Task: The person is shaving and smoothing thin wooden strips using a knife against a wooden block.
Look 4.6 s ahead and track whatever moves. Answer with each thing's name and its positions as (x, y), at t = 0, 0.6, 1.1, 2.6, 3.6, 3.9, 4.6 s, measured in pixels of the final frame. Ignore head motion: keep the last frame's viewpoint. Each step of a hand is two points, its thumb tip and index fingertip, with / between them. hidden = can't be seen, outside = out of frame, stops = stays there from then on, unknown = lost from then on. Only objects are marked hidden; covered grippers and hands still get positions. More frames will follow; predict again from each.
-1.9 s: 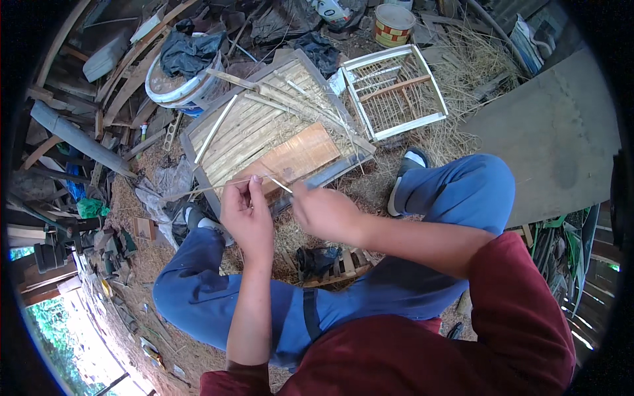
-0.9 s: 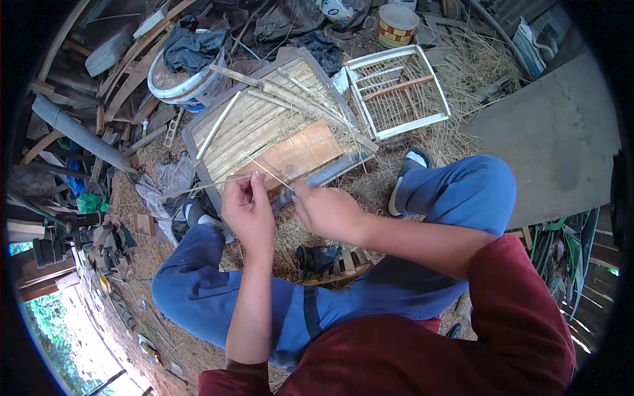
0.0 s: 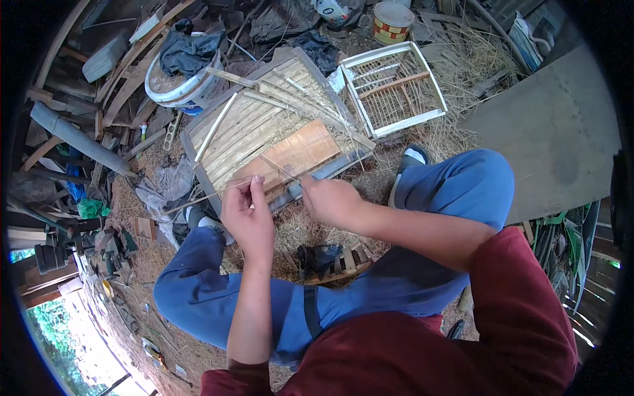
knife with black handle: (292, 177) (283, 185) (297, 145) (340, 124) (337, 149) (337, 149) (331, 152)
thin wooden strip: (214, 193) (213, 196) (213, 193) (284, 171) (279, 179) (280, 176) (282, 175)
left hand: (254, 180)/(256, 183) (255, 181)/(257, 184) (236, 183)/(235, 183) (245, 201)/(242, 204) (249, 204)/(247, 206) stops
right hand: (301, 194)/(310, 189) (302, 197)/(310, 191) (295, 164)/(302, 173) (342, 139)/(343, 147) (344, 159)/(344, 170) (343, 159)/(347, 164) (336, 163)/(342, 168)

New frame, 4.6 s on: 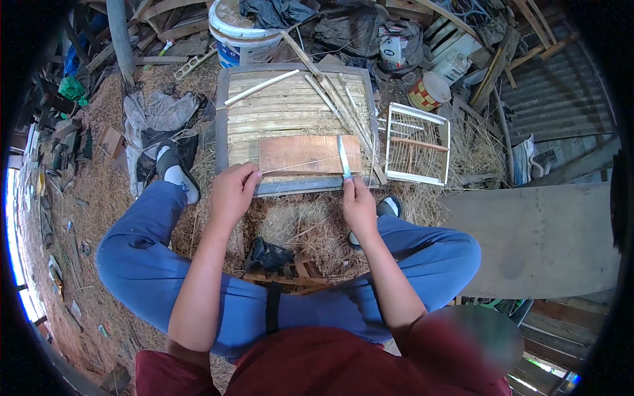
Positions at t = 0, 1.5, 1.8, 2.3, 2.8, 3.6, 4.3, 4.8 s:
knife with black handle: (346, 168) (301, 176) (290, 179) (331, 163) (319, 170) (340, 163) (313, 170) (311, 169)
right hand: (347, 180)/(346, 186) (307, 189)/(311, 193) (297, 191)/(301, 197) (332, 172)/(333, 180) (319, 180)/(322, 190) (337, 174)/(335, 181) (315, 183)/(317, 191) (313, 182)/(314, 190)

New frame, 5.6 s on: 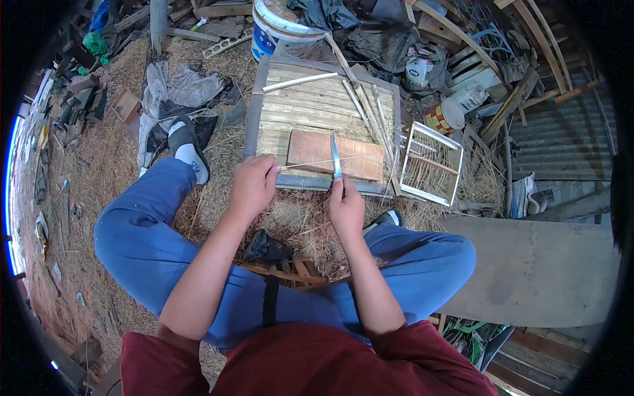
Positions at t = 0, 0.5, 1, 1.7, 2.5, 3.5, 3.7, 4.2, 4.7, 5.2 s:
knife with black handle: (337, 169) (350, 167) (348, 169) (328, 170) (327, 171) (311, 173) (321, 169) (327, 168) (335, 167) (319, 169)
right hand: (332, 182)/(330, 189) (346, 178)/(344, 185) (346, 179)/(343, 186) (333, 182)/(331, 190) (331, 183)/(329, 189) (320, 185)/(319, 193) (324, 183)/(324, 190) (329, 180)/(329, 188) (331, 178)/(330, 187) (323, 181)/(321, 188)

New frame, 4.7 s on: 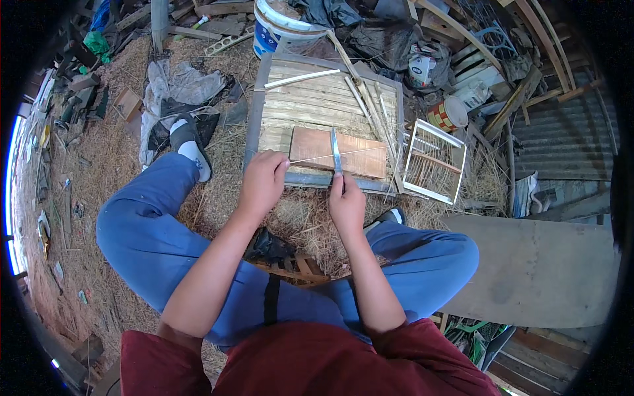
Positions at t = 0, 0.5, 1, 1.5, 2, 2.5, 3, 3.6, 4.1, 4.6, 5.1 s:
knife with black handle: (338, 164) (321, 166) (312, 168) (308, 169) (314, 167) (319, 166) (313, 168) (301, 175) (327, 165) (370, 159) (439, 172)
thin wooden strip: (332, 154) (334, 154) (335, 155) (334, 155) (334, 155) (335, 155) (337, 155) (337, 157) (332, 155) (345, 154) (363, 169)
left hand: (287, 162)/(284, 162) (289, 162)/(287, 162) (289, 163)/(287, 164) (288, 164)/(286, 166) (291, 165)/(288, 166) (290, 166)/(288, 167) (291, 167)/(288, 168) (288, 167)/(286, 167) (289, 167)/(287, 168) (294, 167)/(292, 168) (324, 181)/(324, 179)
right hand: (334, 176)/(333, 185) (325, 178)/(324, 186) (318, 179)/(317, 187) (309, 183)/(311, 191) (317, 178)/(318, 185) (320, 180)/(320, 186) (319, 179)/(320, 186) (310, 184)/(312, 191) (327, 176)/(327, 185) (366, 166)/(359, 176) (428, 168)/(423, 173)

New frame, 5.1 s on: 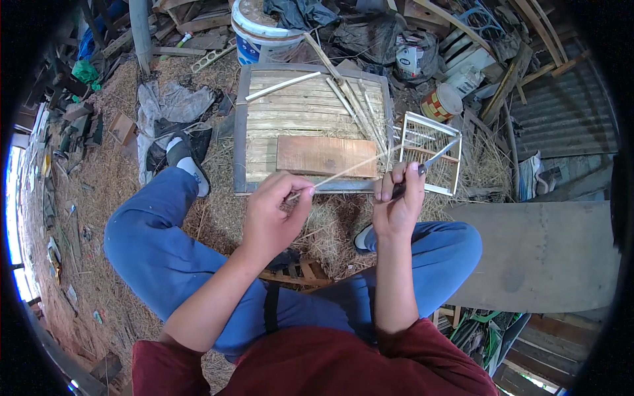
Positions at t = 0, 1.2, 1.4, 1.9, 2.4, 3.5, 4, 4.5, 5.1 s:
knife with black handle: (427, 165) (482, 181) (482, 181) (483, 186) (483, 186) (479, 185) (479, 184) (473, 179) (395, 157)
thin wooden strip: (345, 172) (428, 182) (427, 181) (430, 186) (428, 188) (424, 185) (426, 184) (421, 176) (345, 152)
left hand: (307, 188)/(306, 187) (327, 210)/(329, 204) (328, 203)/(328, 197) (332, 201)/(332, 199) (331, 205)/(330, 195) (332, 204)/(334, 194) (356, 197)/(348, 190) (349, 188)/(344, 191) (312, 164)/(304, 167)
right hand: (415, 163)/(410, 168) (454, 178)/(467, 182) (453, 178)/(468, 183) (456, 184)/(471, 188) (454, 187)/(470, 190) (455, 182)/(468, 186) (453, 180)/(467, 186) (444, 175)/(459, 180) (395, 169)/(381, 183)

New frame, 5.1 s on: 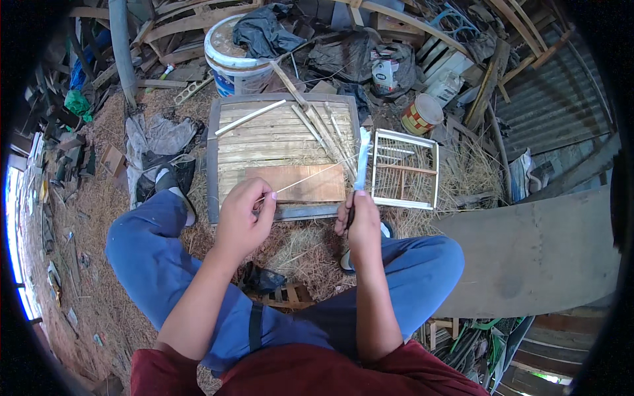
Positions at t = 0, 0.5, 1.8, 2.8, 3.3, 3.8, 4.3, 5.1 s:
knife with black handle: (361, 178) (325, 193) (309, 199) (291, 206) (297, 199) (295, 199) (339, 187) (339, 185)
thin wooden strip: (305, 179) (286, 193) (295, 191) (295, 191) (295, 189) (295, 187) (250, 175) (243, 151)
left hand: (273, 194)/(266, 197) (254, 207)/(250, 210) (257, 208)/(253, 213) (258, 208)/(255, 210) (258, 207)/(253, 208) (257, 206)/(255, 207) (245, 188)/(250, 190) (287, 192)/(292, 184)
right hand: (361, 191)/(348, 206) (328, 206)/(324, 215) (315, 209)/(314, 219) (297, 219)/(297, 227) (295, 214)/(296, 224) (288, 214)/(289, 223) (323, 196)/(322, 205) (306, 204)/(320, 205)

